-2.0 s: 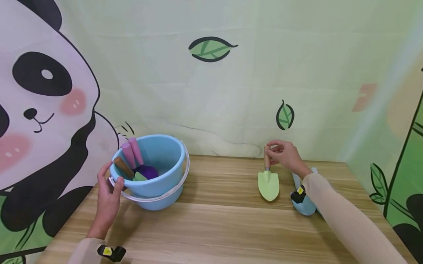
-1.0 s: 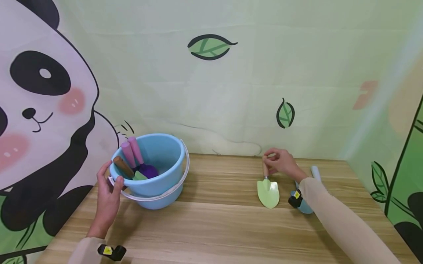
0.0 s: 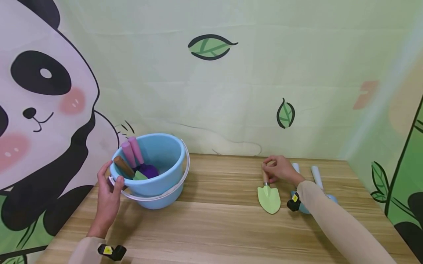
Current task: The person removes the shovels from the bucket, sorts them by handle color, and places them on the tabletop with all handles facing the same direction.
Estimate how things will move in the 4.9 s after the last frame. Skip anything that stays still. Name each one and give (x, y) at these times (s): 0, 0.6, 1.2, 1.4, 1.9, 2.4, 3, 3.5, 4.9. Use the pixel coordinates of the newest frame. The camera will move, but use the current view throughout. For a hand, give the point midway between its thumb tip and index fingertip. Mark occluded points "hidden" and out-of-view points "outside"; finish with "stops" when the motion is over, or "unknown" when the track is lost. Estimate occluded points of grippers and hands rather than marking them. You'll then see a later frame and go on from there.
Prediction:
right hand: (256, 163) (256, 163) (256, 162) (257, 163) (258, 161) (259, 153) (254, 146) (243, 145) (207, 131)

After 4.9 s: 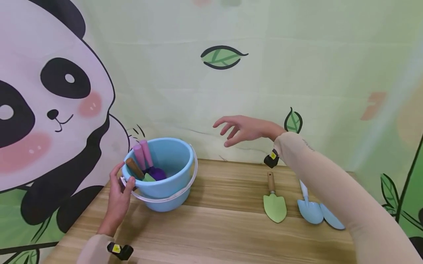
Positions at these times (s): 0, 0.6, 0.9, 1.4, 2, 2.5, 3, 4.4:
right hand: (216, 136) (200, 134) (189, 133) (166, 134) (148, 141) (138, 148) (135, 156) (132, 161)

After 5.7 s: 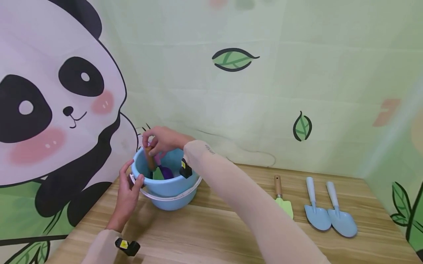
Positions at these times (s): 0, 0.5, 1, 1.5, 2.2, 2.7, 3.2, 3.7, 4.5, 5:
green shovel with wooden handle: (156, 171) (156, 170) (158, 166) (162, 160) (169, 148) (177, 139) (189, 132) (206, 129) (229, 137) (237, 144)
right hand: (149, 151) (150, 149) (152, 146) (160, 137) (168, 124) (176, 116) (186, 108) (204, 103) (226, 112) (233, 120)

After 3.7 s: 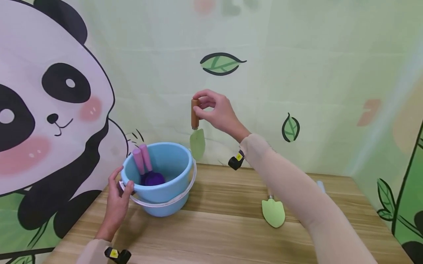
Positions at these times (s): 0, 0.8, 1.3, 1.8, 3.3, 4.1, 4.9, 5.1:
green shovel with wooden handle: (196, 132) (220, 140) (228, 147) (235, 151) (250, 179) (251, 191) (251, 194) (251, 195)
right hand: (193, 107) (215, 116) (223, 122) (230, 127) (245, 153) (245, 163) (244, 167) (244, 168)

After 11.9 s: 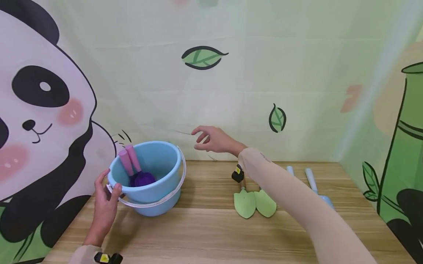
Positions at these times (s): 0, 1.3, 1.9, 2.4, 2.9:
right hand: (192, 140) (164, 135) (155, 138) (150, 138) (141, 141)

